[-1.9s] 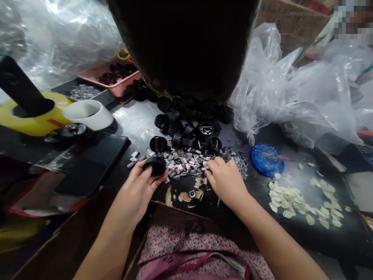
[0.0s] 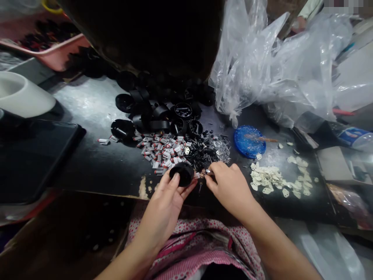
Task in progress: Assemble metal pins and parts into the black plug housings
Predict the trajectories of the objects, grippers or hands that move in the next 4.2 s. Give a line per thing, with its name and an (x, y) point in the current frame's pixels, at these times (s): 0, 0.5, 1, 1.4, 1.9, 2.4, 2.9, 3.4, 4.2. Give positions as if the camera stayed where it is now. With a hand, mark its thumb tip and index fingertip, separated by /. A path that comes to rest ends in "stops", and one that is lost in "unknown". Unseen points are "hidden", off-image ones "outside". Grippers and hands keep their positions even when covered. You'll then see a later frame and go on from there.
black round plug housing: (182, 173) (186, 172) (194, 180) (203, 179) (203, 178) (212, 174) (212, 182) (201, 199) (191, 176)
small metal screwdriver: (210, 173) (225, 180) (226, 182) (274, 152) (273, 151) (250, 170) (248, 183) (237, 182) (221, 180)
grey switch piece with red tip: (197, 176) (202, 171) (210, 175) (263, 149) (262, 147) (229, 167) (225, 177) hidden hidden
left hand: (180, 171)/(184, 167) (183, 170)/(188, 167) (194, 177)/(191, 171) (204, 178)/(202, 172) (204, 177)/(201, 171) (214, 173)/(217, 169) (210, 180)/(213, 174) (200, 193)/(203, 189) (190, 173)/(192, 168)
right hand: (209, 173)/(209, 173) (210, 176)/(208, 176) (211, 180)/(212, 179) (266, 149)/(267, 151) (265, 148)/(265, 150) (234, 166)/(235, 169) (227, 182)/(225, 175) (210, 188)/(210, 195) (207, 178)/(207, 177)

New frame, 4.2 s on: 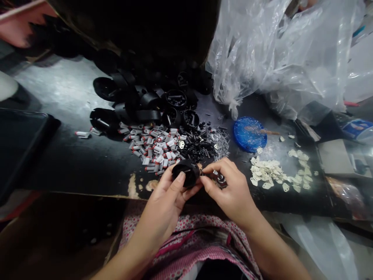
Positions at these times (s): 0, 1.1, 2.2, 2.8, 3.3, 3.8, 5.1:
black round plug housing: (185, 173) (192, 186) (189, 181) (183, 174) (186, 173) (203, 173) (203, 171)
small metal screwdriver: (220, 178) (225, 197) (233, 168) (222, 168) (218, 178) (220, 184) (229, 178)
small metal pin: hidden hidden hidden (210, 163) (203, 172) (204, 173) (202, 170)
left hand: (185, 171)/(187, 165) (192, 179)/(197, 176) (186, 182)/(187, 171) (183, 174)/(183, 164) (189, 171)/(190, 163) (202, 182)/(202, 169) (200, 175)/(205, 168)
right hand: (203, 176)/(204, 175) (207, 189)/(204, 189) (227, 170)/(223, 169) (216, 164)/(215, 166) (207, 174)/(207, 176) (212, 176)/(207, 180) (214, 178)/(221, 182)

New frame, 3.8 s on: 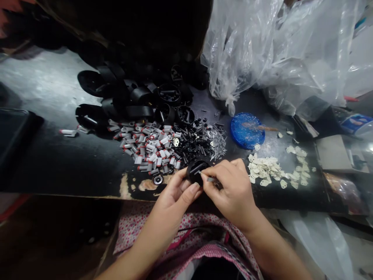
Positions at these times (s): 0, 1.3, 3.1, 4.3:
black round plug housing: (91, 117) (91, 117) (91, 117) (147, 181)
small metal screwdriver: (216, 183) (226, 176) (202, 192) (183, 169)
left hand: (197, 181)/(198, 168) (195, 174)/(201, 167) (73, 218)/(53, 193) (133, 181)/(141, 169)
right hand: (207, 175)/(203, 179) (210, 177)/(217, 181) (182, 194)/(177, 198) (178, 172)/(177, 166)

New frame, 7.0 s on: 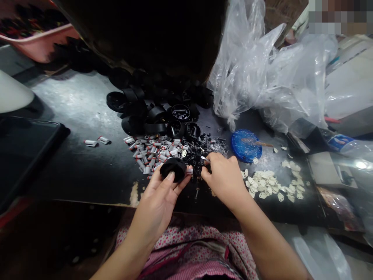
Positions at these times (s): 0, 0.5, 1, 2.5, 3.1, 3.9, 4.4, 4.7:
black round plug housing: (173, 170) (158, 162) (175, 171) hidden (197, 177) (206, 182) (202, 192) (194, 208)
small metal screwdriver: (206, 163) (184, 159) (192, 146) (257, 170) (257, 151) (245, 178) (235, 191) (229, 190)
grey switch piece with red tip: (189, 170) (176, 161) (190, 172) (240, 162) (251, 150) (222, 173) (215, 188) hidden
left hand: (175, 170)/(176, 163) (159, 162)/(159, 152) (176, 169)/(178, 161) unknown
right hand: (207, 165)/(207, 165) (185, 162)/(182, 158) (191, 149)/(190, 148) (240, 165)/(242, 166) (252, 149)/(253, 151) (228, 174)/(230, 177) (219, 195)/(214, 190) (213, 194)/(209, 197)

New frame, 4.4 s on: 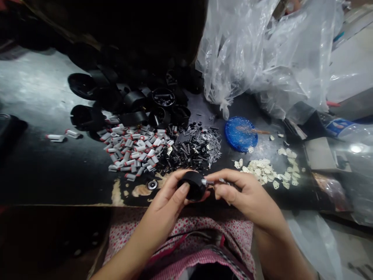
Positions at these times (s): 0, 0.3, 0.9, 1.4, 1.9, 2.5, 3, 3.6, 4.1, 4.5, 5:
black round plug housing: (192, 185) (184, 203) (175, 177) (179, 177) (182, 178) (185, 191) (186, 191) (176, 188) (176, 186) (179, 182) (182, 176)
small metal screwdriver: (227, 184) (221, 183) (211, 180) (218, 180) (215, 186) (214, 192) (213, 198) (201, 189) (222, 170) (213, 173) (219, 184)
left hand: (189, 181)/(194, 175) (180, 195)/(185, 189) (172, 175)/(178, 171) (177, 174)/(183, 171) (181, 174)/(183, 172) (181, 184)/(185, 176) (186, 186)/(190, 178) (175, 183)/(180, 175) (175, 189)/(175, 177) (180, 181)/(181, 170) (179, 177)/(186, 169)
right hand: (209, 190)/(204, 183) (204, 188)/(199, 191) (199, 179)/(199, 178) (203, 177)/(201, 175) (202, 182)/(198, 177) (197, 191)/(198, 190) (202, 192)/(198, 194) (202, 199)/(191, 189) (215, 170)/(213, 171) (209, 172)/(210, 176) (203, 181)/(204, 185)

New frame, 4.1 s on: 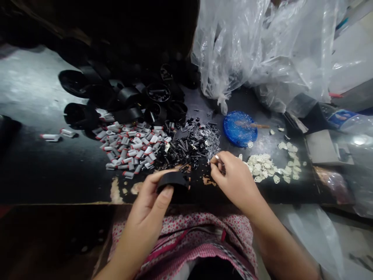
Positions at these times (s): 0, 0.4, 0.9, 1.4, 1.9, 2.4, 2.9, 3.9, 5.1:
black round plug housing: (173, 183) (177, 178) (179, 172) (193, 174) (197, 174) (195, 168) (191, 168) (194, 175) (186, 177)
small metal screwdriver: (220, 165) (212, 169) (217, 179) (208, 184) (245, 159) (238, 173) (211, 192) (211, 191) (204, 197)
small metal pin: hidden hidden (196, 177) (195, 177) (197, 173) (195, 168) hidden hidden hidden
small cream plate with holes: hidden hidden hidden hidden hidden (221, 171) (199, 178) (197, 180) (191, 182)
left hand: (172, 185)/(172, 173) (177, 177)/(178, 166) (176, 174)/(183, 165) (194, 182)/(194, 171) (191, 177)/(192, 167) (192, 172)/(195, 165) (187, 173)/(187, 166) (194, 183)/(188, 177) (189, 186)/(183, 181)
right hand: (213, 166)/(212, 167) (207, 167)/(208, 172) (201, 177)/(202, 181) (201, 177)/(199, 183) (244, 161)/(234, 154) (229, 171)/(226, 173) (206, 181)/(201, 184) (203, 183)/(198, 185) (193, 188)/(192, 189)

